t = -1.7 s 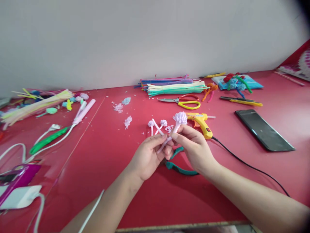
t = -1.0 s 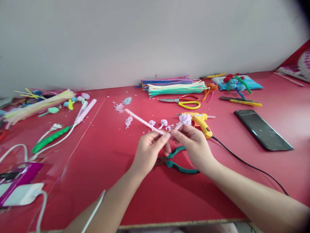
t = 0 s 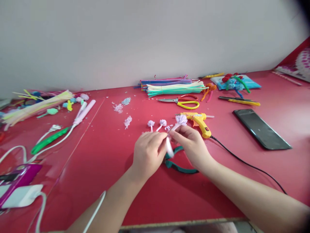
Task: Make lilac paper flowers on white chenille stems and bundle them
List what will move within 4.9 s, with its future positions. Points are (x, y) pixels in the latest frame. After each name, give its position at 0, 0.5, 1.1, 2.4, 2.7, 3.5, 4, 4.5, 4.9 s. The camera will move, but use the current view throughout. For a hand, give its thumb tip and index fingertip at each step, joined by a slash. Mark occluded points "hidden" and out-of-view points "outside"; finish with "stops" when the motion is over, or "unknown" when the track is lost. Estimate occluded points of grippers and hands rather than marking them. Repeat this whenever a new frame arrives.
lilac flower with long wrapping chenille stem: (177, 126) (177, 126) (177, 125) (177, 124) (174, 125) (137, 111) (136, 110) (135, 111) (145, 115)
lilac flower on short chenille stem: (163, 123) (163, 123) (163, 123) (163, 123) (163, 123) hidden hidden (159, 113) (164, 115)
left hand: (167, 139)/(168, 142) (165, 133)/(168, 144) (168, 140)/(170, 142) (171, 136)/(172, 143) (171, 136)/(172, 142) (141, 120)/(143, 120) (142, 120)/(143, 120) (141, 121)/(141, 120) (149, 124)/(149, 124)
right hand: (170, 132)/(171, 137) (171, 135)/(171, 140) (170, 132)/(173, 138) (173, 131)/(176, 135) (174, 129)/(174, 135) (152, 132)/(154, 134) (150, 126)/(155, 129) (159, 120)/(157, 121) (165, 123)/(167, 125)

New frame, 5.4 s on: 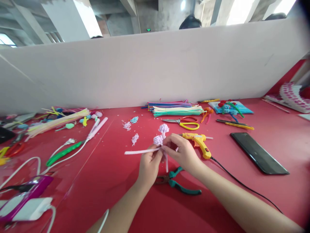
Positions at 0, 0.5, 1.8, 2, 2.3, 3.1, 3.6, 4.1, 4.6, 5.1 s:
lilac flower with long wrapping chenille stem: (164, 135) (167, 137) (172, 135) (172, 137) (170, 138) (176, 139) (172, 138) (174, 138) stops
lilac flower on short chenille stem: (158, 140) (159, 139) (166, 140) (165, 138) (165, 138) (169, 137) (166, 137) (167, 137) (167, 136) (157, 135)
left hand: (164, 148)/(166, 150) (168, 151)/(171, 153) (171, 152)/(173, 154) (170, 151)/(172, 152) (170, 151)/(169, 155) (171, 152)/(171, 154) (167, 150)/(168, 154) (169, 151)/(168, 154) (167, 151)/(168, 154) (158, 144)/(158, 146)
right hand: (164, 147)/(165, 149) (168, 143)/(170, 146) (170, 144)/(172, 149) (169, 144)/(173, 151) (167, 147)/(169, 151) (168, 146)/(171, 150) (168, 146)/(170, 150) (168, 147)/(170, 151) (167, 145)/(172, 151) (168, 145)/(170, 150)

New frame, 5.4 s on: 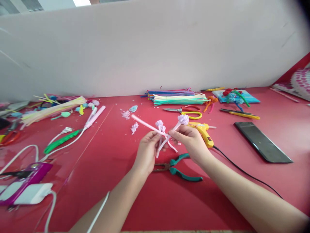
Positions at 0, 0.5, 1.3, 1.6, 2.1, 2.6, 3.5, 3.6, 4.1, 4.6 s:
lilac flower with long wrapping chenille stem: (178, 126) (173, 124) (175, 122) (176, 123) (177, 122) (177, 125) (175, 123) (175, 123) (177, 122) (171, 124)
lilac flower on short chenille stem: (159, 124) (167, 121) (169, 122) (170, 122) (171, 122) (170, 125) (168, 126) (170, 127) (177, 128) (176, 130)
left hand: (161, 134)/(161, 135) (166, 136)/(168, 138) (170, 137)/(172, 139) (169, 138)/(172, 141) (173, 141)/(176, 145) (170, 140)/(173, 144) (165, 136)/(167, 139) (163, 137)/(165, 139) (167, 140)/(169, 141) (168, 143)/(171, 142)
right hand: (170, 132)/(173, 137) (170, 131)/(172, 140) (172, 130)/(174, 138) (171, 131)/(174, 137) (173, 134)/(175, 137) (171, 137)/(173, 139) (169, 132)/(171, 137) (168, 133)/(171, 139) (170, 134)/(172, 138) (168, 138)/(171, 142)

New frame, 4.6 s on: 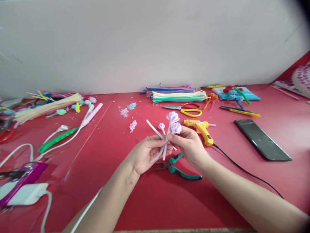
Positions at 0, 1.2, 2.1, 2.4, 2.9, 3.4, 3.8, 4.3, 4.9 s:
lilac flower with long wrapping chenille stem: (171, 122) (172, 121) (180, 122) (179, 121) (177, 121) (174, 122) (181, 125) (178, 123) (176, 122)
lilac flower on short chenille stem: (176, 128) (177, 125) (178, 127) (177, 126) (174, 125) (167, 122) (174, 125) (175, 128) (176, 127)
left hand: (168, 142)/(171, 141) (166, 138)/(169, 142) (165, 141)/(168, 139) (166, 141)/(168, 138) (166, 135)/(169, 143) (163, 137)/(164, 143) (164, 139)/(164, 141) (164, 135)/(167, 143) (165, 135)/(169, 141)
right hand: (167, 136)/(171, 140) (171, 130)/(172, 135) (171, 131)/(172, 138) (171, 132)/(172, 138) (170, 132)/(174, 140) stops

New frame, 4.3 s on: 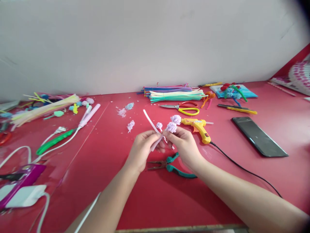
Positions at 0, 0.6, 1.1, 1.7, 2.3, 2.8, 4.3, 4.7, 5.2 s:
lilac flower on short chenille stem: (171, 127) (172, 126) (172, 128) (169, 126) (166, 123) (169, 124) (172, 125) (170, 123) (166, 122)

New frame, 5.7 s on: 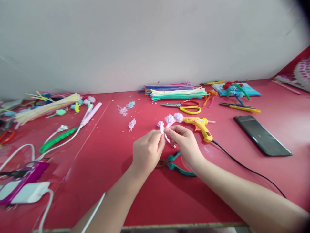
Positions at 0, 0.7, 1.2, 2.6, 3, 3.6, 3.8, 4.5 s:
lilac flower with long wrapping chenille stem: (176, 120) (173, 118) (169, 118) (145, 111) (140, 110) (158, 116) (160, 117) (164, 114)
lilac flower on short chenille stem: (170, 120) (175, 123) (174, 120) (141, 111) (136, 111) (154, 117) (156, 117) (159, 115)
lilac flower on short chenille stem: (160, 124) (160, 124) (160, 124) (160, 124) (156, 125) (165, 120) (167, 121) (170, 120)
left hand: (162, 137)/(163, 142) (163, 131)/(166, 139) (167, 136)/(168, 137) (149, 124)/(149, 124) (147, 123)/(147, 125) (164, 134)/(164, 129) (166, 134)/(165, 129) (167, 135)/(170, 136)
right hand: (167, 129)/(168, 136) (168, 130)/(169, 134) (169, 129)/(171, 134) (165, 133)/(167, 133) (163, 130)/(160, 131) (164, 128)/(168, 132) stops

